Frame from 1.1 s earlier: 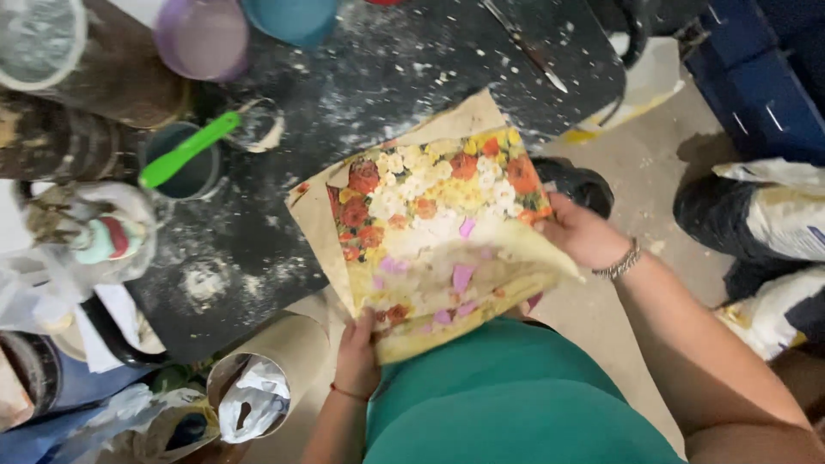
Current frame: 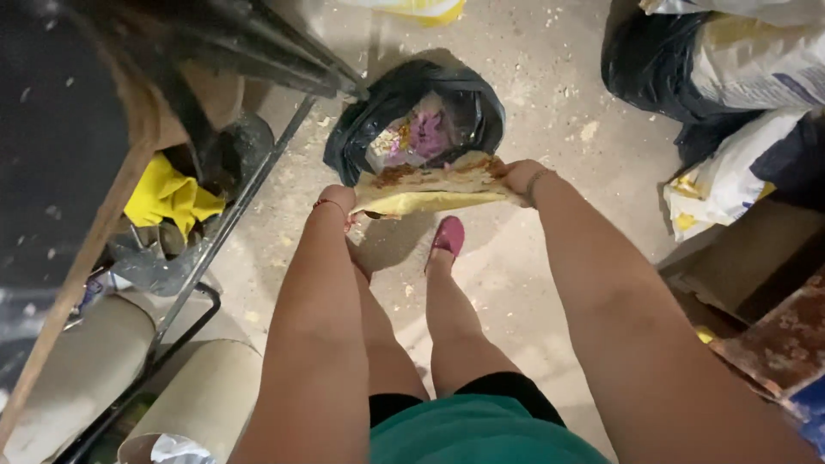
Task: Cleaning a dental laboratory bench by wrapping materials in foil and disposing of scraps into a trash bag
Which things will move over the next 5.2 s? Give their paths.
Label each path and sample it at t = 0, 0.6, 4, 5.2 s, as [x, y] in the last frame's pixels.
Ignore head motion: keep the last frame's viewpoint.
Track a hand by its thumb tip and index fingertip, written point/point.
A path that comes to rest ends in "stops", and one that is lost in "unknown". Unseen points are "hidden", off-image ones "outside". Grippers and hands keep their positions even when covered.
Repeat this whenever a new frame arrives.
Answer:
left hand: [357, 217]/[351, 215] [356, 213]/[354, 224] [556, 187]/[520, 138] outside
right hand: [491, 190]/[492, 179] [484, 152]/[497, 158] outside unknown

